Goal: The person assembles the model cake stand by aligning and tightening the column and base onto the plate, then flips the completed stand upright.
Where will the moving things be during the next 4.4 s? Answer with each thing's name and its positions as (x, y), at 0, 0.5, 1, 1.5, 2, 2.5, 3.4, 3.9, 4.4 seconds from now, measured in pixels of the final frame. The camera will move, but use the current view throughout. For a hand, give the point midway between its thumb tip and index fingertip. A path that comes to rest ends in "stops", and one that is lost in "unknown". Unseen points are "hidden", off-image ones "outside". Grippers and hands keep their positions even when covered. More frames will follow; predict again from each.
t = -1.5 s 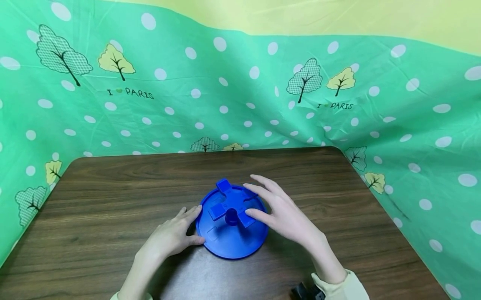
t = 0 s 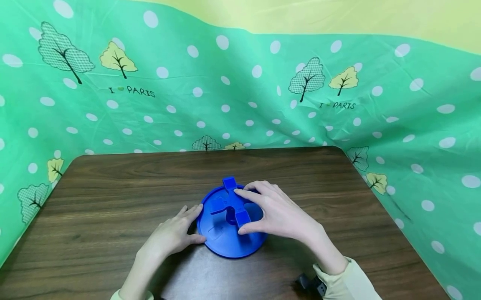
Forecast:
right hand: (243, 212) (247, 209) (259, 202) (265, 198) (269, 198) (270, 203) (267, 205) (269, 204) (271, 200)

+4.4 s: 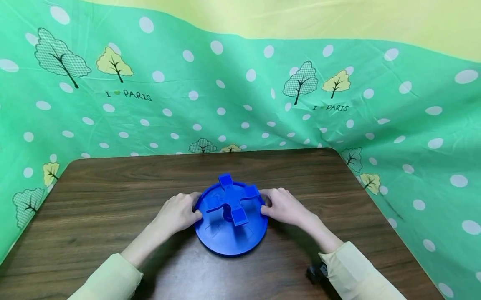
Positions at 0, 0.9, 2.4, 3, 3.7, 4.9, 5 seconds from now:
blue cross-shaped base: (232, 197) (235, 186) (235, 201) (234, 210) (231, 214) stops
round blue plate with column: (231, 218) (232, 202) (229, 174) (229, 169) (228, 170) (227, 181) (227, 182)
left hand: (205, 204) (204, 186) (201, 168) (200, 172) (197, 176) (194, 187) (194, 187)
right hand: (267, 201) (269, 183) (269, 162) (272, 164) (274, 169) (272, 180) (272, 181)

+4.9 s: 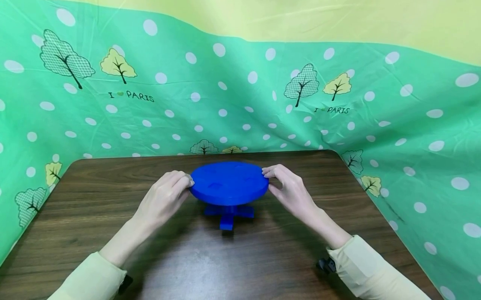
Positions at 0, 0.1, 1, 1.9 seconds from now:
blue cross-shaped base: (229, 214) (229, 215) (228, 228) hidden
round blue plate with column: (228, 182) (228, 183) (229, 191) (231, 197)
left hand: (195, 188) (195, 188) (198, 194) (201, 199)
right hand: (273, 182) (273, 182) (273, 186) (273, 191)

